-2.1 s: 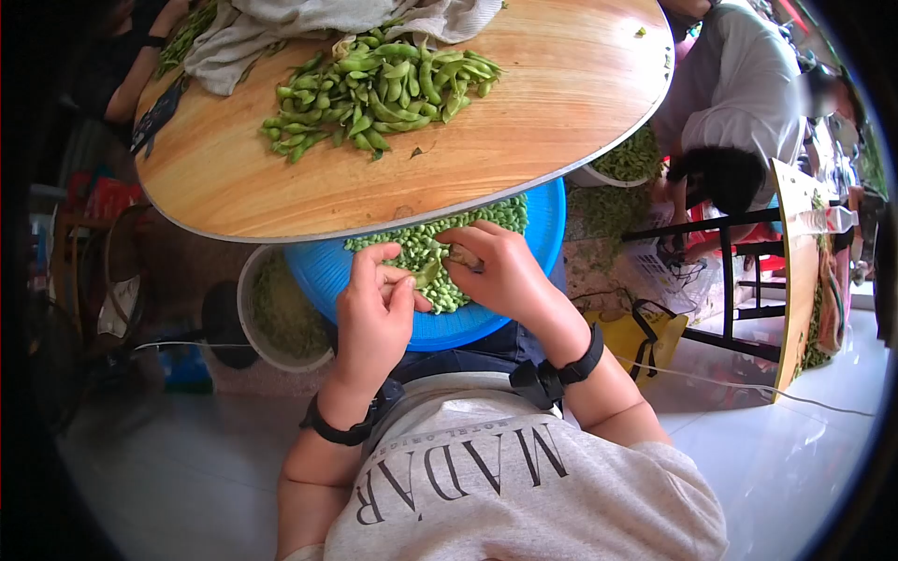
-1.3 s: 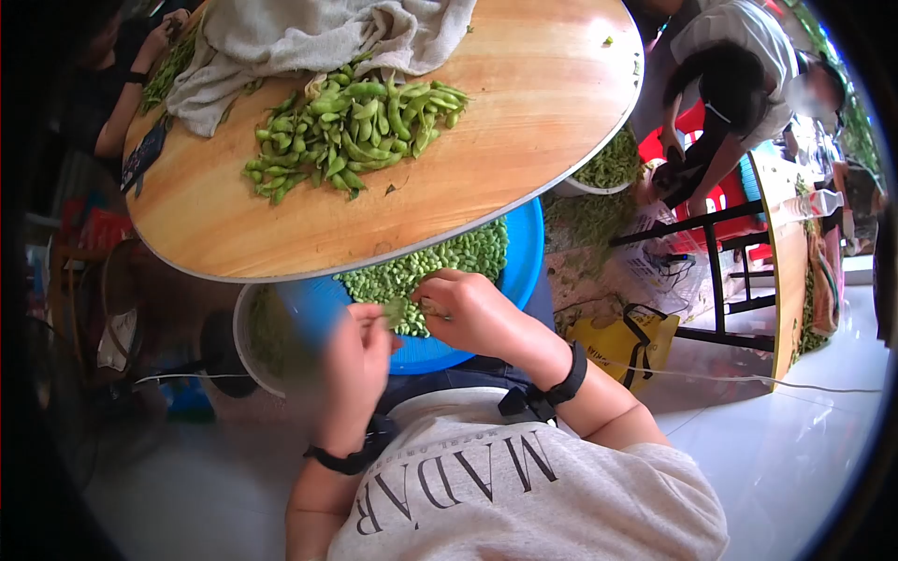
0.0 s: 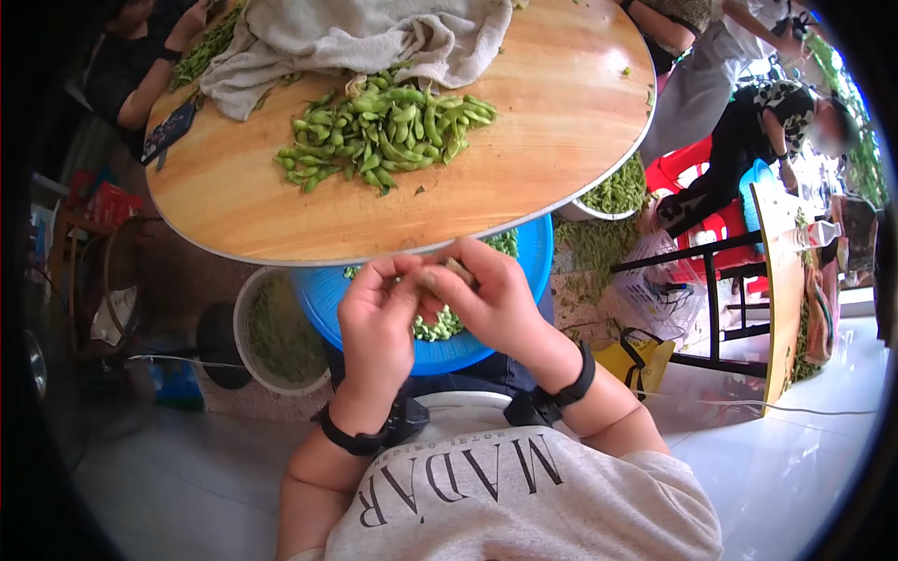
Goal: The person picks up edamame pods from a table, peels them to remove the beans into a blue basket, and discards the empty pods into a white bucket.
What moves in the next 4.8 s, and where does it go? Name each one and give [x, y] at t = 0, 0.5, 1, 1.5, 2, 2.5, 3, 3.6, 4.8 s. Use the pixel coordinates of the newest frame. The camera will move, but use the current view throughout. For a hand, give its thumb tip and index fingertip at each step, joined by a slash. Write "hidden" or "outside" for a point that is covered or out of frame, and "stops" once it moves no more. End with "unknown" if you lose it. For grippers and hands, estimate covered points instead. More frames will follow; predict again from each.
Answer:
small edamame piece: hidden hidden hidden [422, 307] [408, 333] [409, 331] [401, 332] [404, 332] [392, 333]
left hand: [412, 267]/[422, 264] [384, 329]/[383, 319] [405, 340]/[403, 332] [410, 299]/[420, 302] [402, 333]/[406, 326] [403, 338]/[407, 333] [403, 340]/[407, 339] [402, 339]/[404, 337] [386, 326]/[392, 332]
right hand: [428, 276]/[434, 277] [466, 312]/[472, 310] [459, 312]/[462, 309] [435, 310]/[436, 301] [424, 311]/[420, 344] [413, 314]/[407, 344] [408, 323]/[415, 346] [406, 325]/[415, 349] [398, 333]/[399, 324]

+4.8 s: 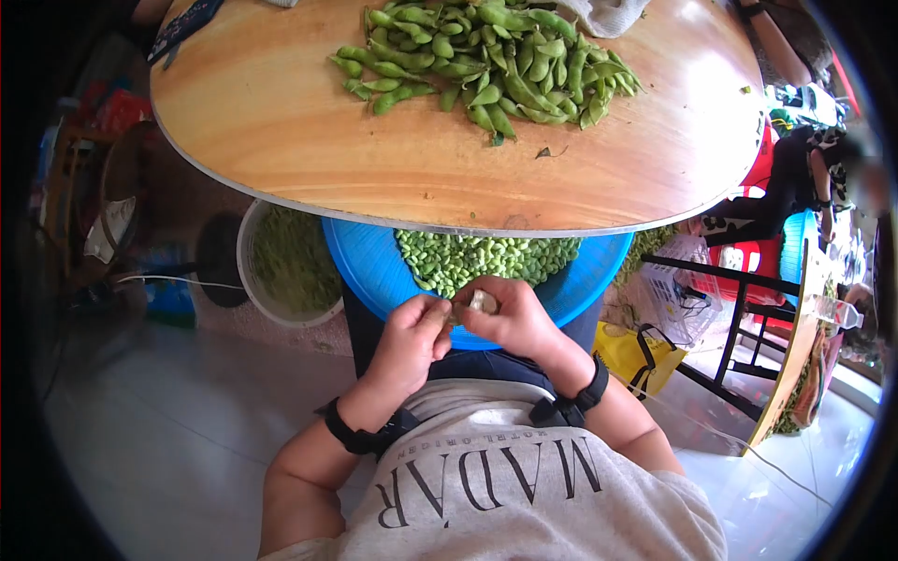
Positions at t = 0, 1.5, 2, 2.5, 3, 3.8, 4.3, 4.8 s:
left hand: [443, 304]/[450, 312] [339, 301]/[340, 292] [210, 314]/[208, 297] [218, 273]/[214, 253] [336, 297]/[330, 291] [331, 265]/[329, 248] [288, 266]/[275, 251] [347, 323]/[338, 317]
right hand: [460, 316]/[460, 304] [423, 291]/[426, 285] [287, 296]/[261, 269] [452, 286]/[452, 273] [434, 272]/[428, 262] [418, 270]/[408, 260] [425, 271]/[421, 266] [422, 271]/[416, 263]

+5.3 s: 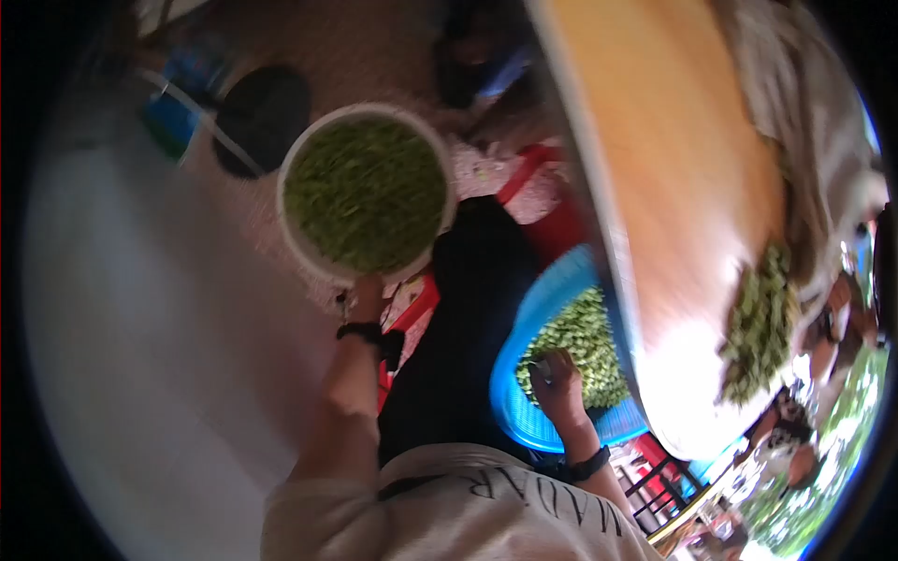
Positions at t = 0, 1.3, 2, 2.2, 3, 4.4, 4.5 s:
green edamame pod: hidden hidden [686, 493] [674, 483] [645, 491] [642, 486] [640, 482]
left hand: [388, 305]/[377, 282] [788, 262]/[792, 239] [672, 496]/[673, 486] [659, 493]/[655, 485] [635, 494]/[646, 488] [637, 489]/[647, 480] [633, 485]/[638, 477]
right hand: [537, 369]/[540, 360] [620, 486]/[628, 480] [693, 506]/[684, 498] [671, 498]/[672, 484] [668, 488]/[640, 491] [656, 486]/[635, 488] [656, 484]/[636, 486]

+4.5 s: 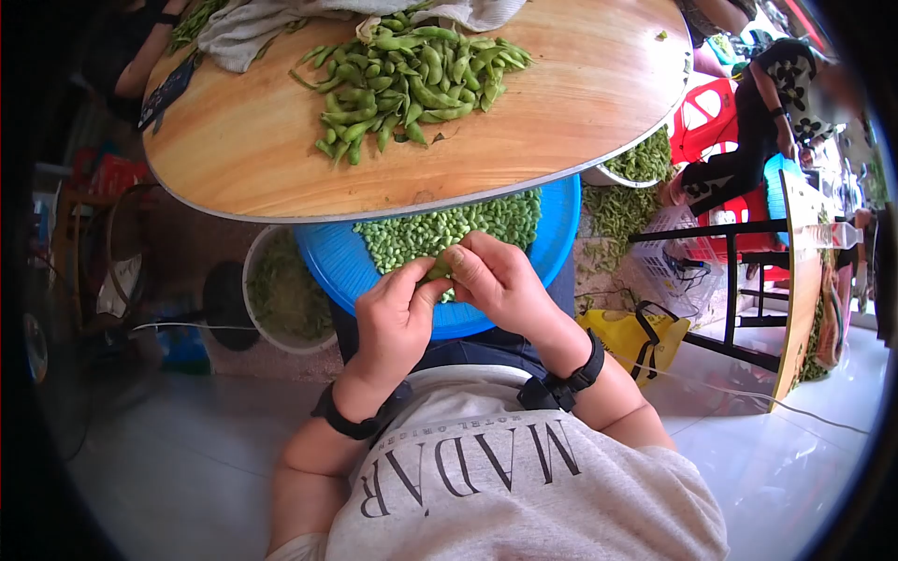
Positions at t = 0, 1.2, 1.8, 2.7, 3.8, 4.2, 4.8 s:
green edamame pod: [438, 268] [455, 260] [447, 277] [447, 260] [427, 266] [421, 278] hidden
left hand: [438, 278]/[434, 265] [457, 269]/[459, 259] [444, 267]/[444, 273] [433, 268]/[449, 280] [414, 274]/[419, 267] [412, 274]/[413, 272] [264, 258]/[256, 230]
right hand: [451, 253]/[454, 277] [465, 253]/[470, 272] [454, 270]/[459, 291] [476, 252]/[471, 246] [436, 269]/[434, 270] [424, 277]/[430, 280] [475, 262]/[475, 250]

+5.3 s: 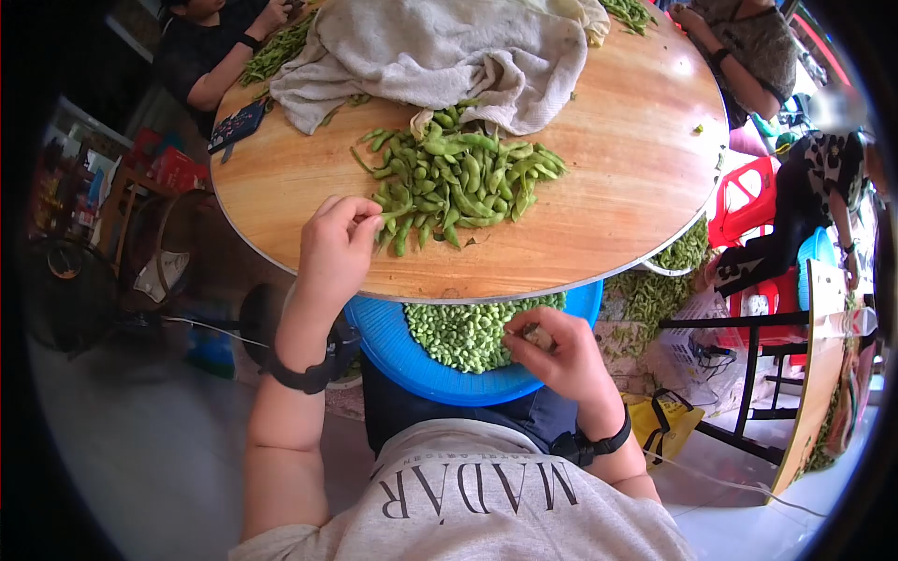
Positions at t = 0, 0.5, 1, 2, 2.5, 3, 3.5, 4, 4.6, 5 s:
green edamame pod: [382, 224] [426, 305] [441, 347] [448, 361] [410, 357] hidden hidden hidden hidden hidden
green edamame pod: hidden hidden hidden hidden hidden hidden [365, 207] [436, 329] [432, 348] [437, 340]
left hand: [372, 218]/[372, 211] [436, 324]/[434, 287] [437, 356]/[438, 339] [443, 354]/[455, 356] [412, 364]/[412, 353] [394, 216]/[395, 195] [368, 216]/[363, 202] [435, 345]/[434, 322] [426, 356]/[427, 345] [436, 352]/[437, 342]
right hand: [507, 342]/[515, 329] [455, 301]/[452, 319] [453, 331]/[440, 357] [460, 372]/[470, 376] [470, 361]/[475, 348] [496, 353]/[501, 342] [497, 344]/[490, 331] [458, 317]/[436, 344] [442, 340]/[431, 358] [443, 346]/[445, 365]

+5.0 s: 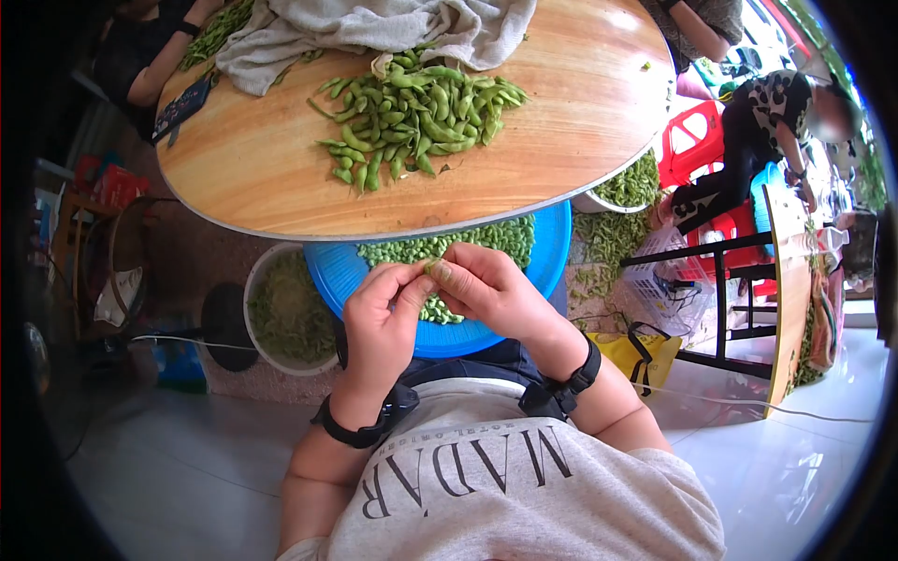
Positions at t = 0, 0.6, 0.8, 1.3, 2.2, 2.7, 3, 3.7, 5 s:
green edamame pod: [429, 266] [454, 285] [455, 295] [454, 286] hidden hidden hidden hidden hidden
green edamame pod: hidden hidden hidden hidden hidden [479, 166] [471, 178] [459, 247] [450, 297]
left hand: [429, 280]/[428, 271] [440, 288]/[446, 275] [444, 296]/[451, 277] [434, 293]/[434, 271] [283, 310]/[280, 290] [459, 182]/[472, 153] [463, 196]/[461, 174] [452, 261]/[450, 244] [435, 297]/[438, 300]
right hand: [439, 268]/[441, 292] [451, 301]/[460, 280] [456, 309]/[456, 291] [468, 293]/[479, 278] [491, 173]/[489, 162] [496, 168]/[494, 159] [519, 148]/[505, 173] [474, 231]/[474, 263] [459, 299]/[454, 286]

